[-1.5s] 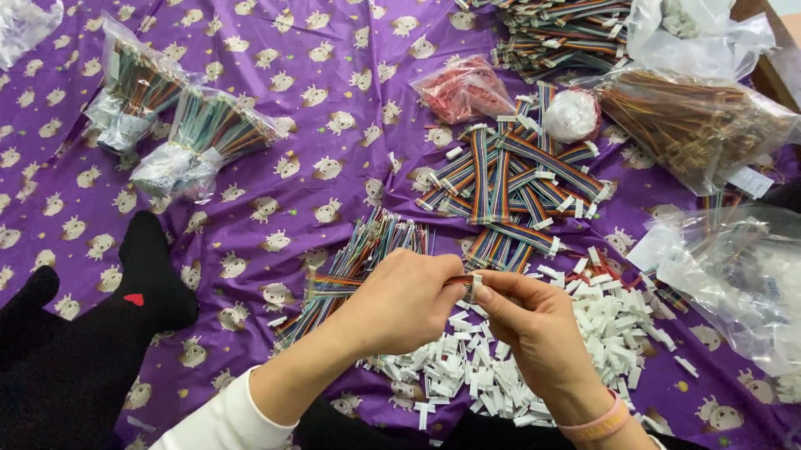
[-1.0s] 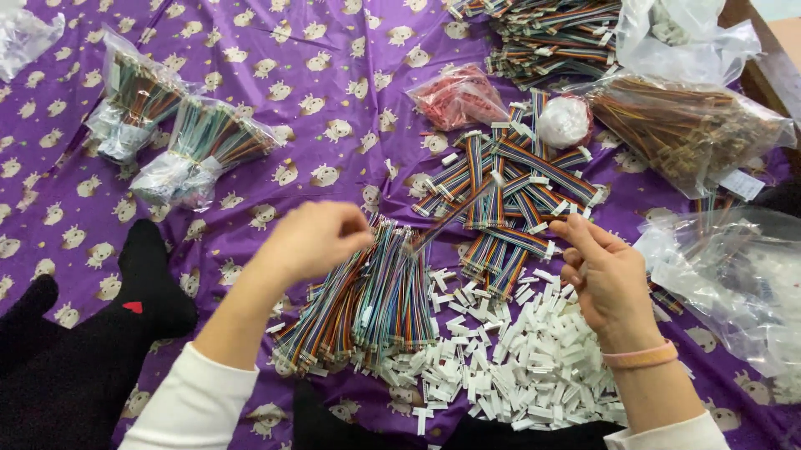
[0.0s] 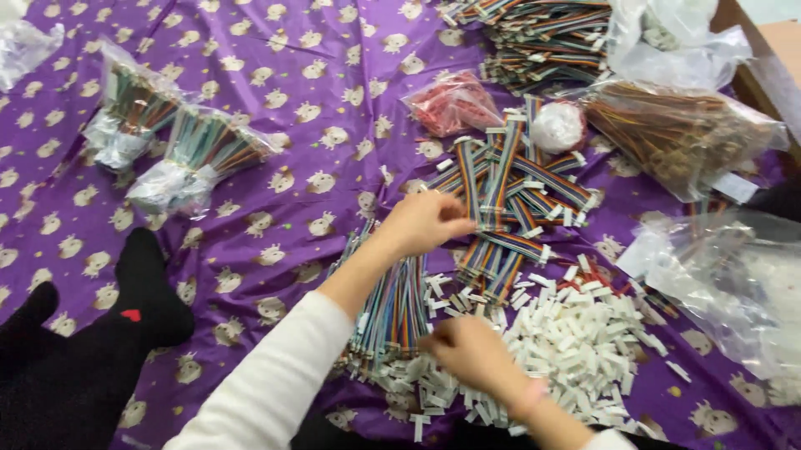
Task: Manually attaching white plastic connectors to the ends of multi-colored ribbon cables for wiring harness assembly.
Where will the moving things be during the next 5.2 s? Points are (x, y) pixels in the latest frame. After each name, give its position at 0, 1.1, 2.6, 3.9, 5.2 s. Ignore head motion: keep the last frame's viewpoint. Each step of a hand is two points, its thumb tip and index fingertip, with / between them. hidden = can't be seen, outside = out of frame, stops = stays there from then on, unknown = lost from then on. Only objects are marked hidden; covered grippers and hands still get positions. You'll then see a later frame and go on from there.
rainbow ribbon cable: (413, 306) (468, 204) (434, 214) (408, 346) (389, 310)
left hand: (477, 225)/(464, 226) (445, 265)/(470, 273) (454, 254)/(470, 263) (485, 308)/(492, 327) (451, 306)/(450, 321)
right hand: (414, 342)/(429, 360) (447, 295)/(446, 319) (446, 306)/(432, 320) (481, 279)/(477, 290) (473, 302)/(455, 281)

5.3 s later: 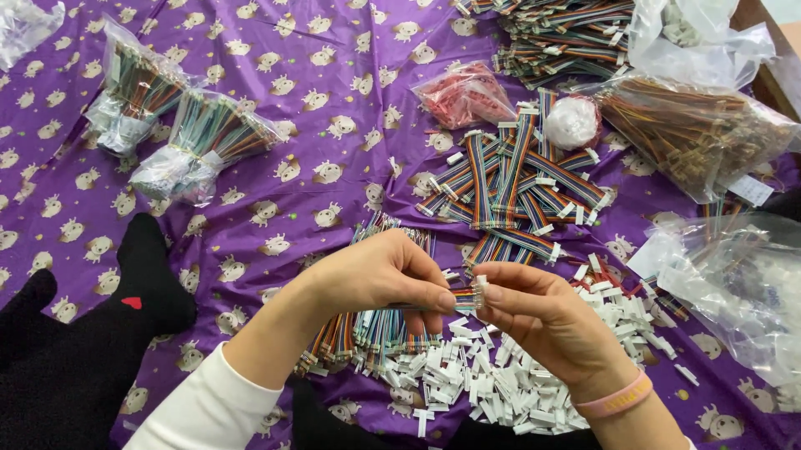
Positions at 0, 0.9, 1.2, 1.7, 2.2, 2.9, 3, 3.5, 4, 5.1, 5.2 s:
left hand: (455, 306)/(451, 318) (452, 298)/(446, 313) (452, 295)/(445, 310) (448, 304)/(447, 315) (449, 310)/(445, 320) (449, 311)/(450, 319) (450, 310)/(449, 320) (463, 294)/(466, 301) (465, 291)/(466, 305) (453, 301)/(441, 318) (454, 299)/(443, 316)
right hand: (489, 294)/(478, 271) (487, 293)/(478, 268) (484, 295)/(477, 274) (480, 305)/(475, 289) (480, 302)/(477, 286) (486, 296)/(478, 278) (486, 294)/(478, 276) (500, 276)/(476, 288) (505, 286)/(489, 259) (491, 298)/(474, 266) (485, 297)/(475, 272)

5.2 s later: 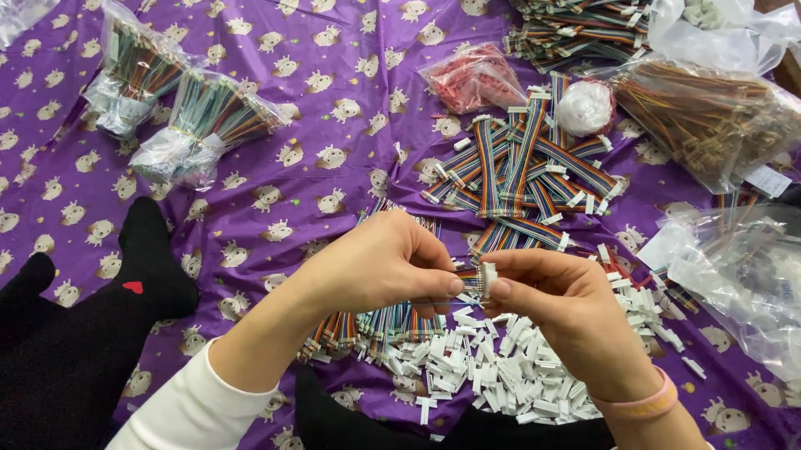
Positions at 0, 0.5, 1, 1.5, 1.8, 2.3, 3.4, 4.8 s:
rainbow ribbon cable: (407, 290) (404, 298) (409, 311) (405, 323) (400, 340) (414, 312) (413, 290) (397, 266)
left hand: (462, 289)/(449, 306) (475, 287)/(470, 305) (474, 278)/(470, 303) (469, 278)/(448, 308) (469, 277)/(422, 297) (469, 274)/(412, 283) (471, 282)/(430, 299) (479, 271)/(478, 264)

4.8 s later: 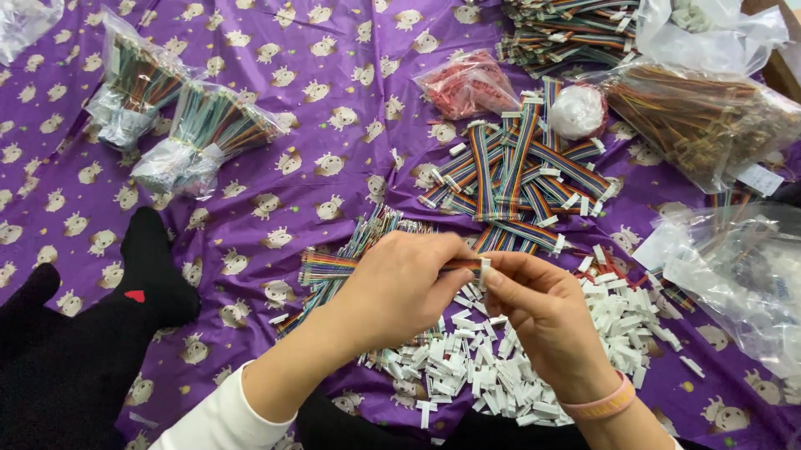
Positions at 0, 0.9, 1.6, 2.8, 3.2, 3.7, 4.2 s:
rainbow ribbon cable: (390, 267) (402, 255) (402, 244) (506, 177) (506, 165) stops
white plastic connector: (484, 273) (498, 262) (496, 261) (546, 212) (543, 202) stops
rainbow ribbon cable: hidden hidden hidden hidden hidden (421, 281) (418, 248)
left hand: (471, 271)/(470, 264) (462, 277)/(460, 276) (461, 267)/(453, 268) (432, 231)/(426, 214) (408, 292)/(393, 302) (403, 272)/(389, 284) (416, 249)/(421, 295)
right hand: (489, 276)/(480, 261) (505, 267)/(495, 250) (504, 268)/(494, 250) (552, 217)/(549, 202) (458, 286)/(453, 294) (419, 329)/(422, 339) (437, 307)/(464, 331)

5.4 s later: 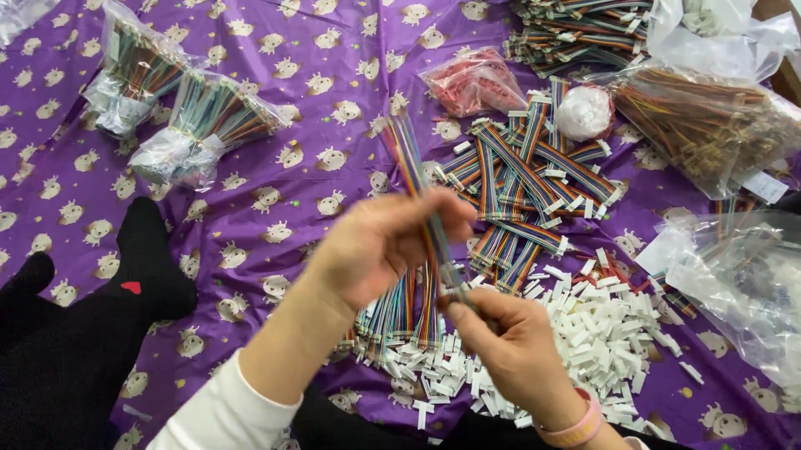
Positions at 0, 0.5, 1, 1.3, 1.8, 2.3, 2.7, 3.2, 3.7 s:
rainbow ribbon cable: (423, 206) (451, 331) (449, 338) (445, 337) (490, 280) (402, 308) (412, 316) (410, 308) (407, 310)
white plastic connector: hidden hidden hidden hidden hidden (477, 290) (495, 309) (491, 285) (483, 287)
left hand: (436, 198)/(459, 202) (505, 301)/(508, 320) (504, 309)/(520, 315) (502, 306)/(517, 309) (506, 284)/(506, 304) (460, 304)/(465, 315) (470, 318)/(472, 331) (473, 299)/(477, 309) (461, 308)/(458, 321)
right hand: (451, 311)/(436, 307) (516, 269)/(507, 301) (514, 285)/(505, 303) (513, 279)/(487, 264) (514, 257)/(491, 262) (476, 289)/(471, 248) (484, 313)/(455, 302) (491, 291)/(493, 282) (495, 296)/(484, 278)

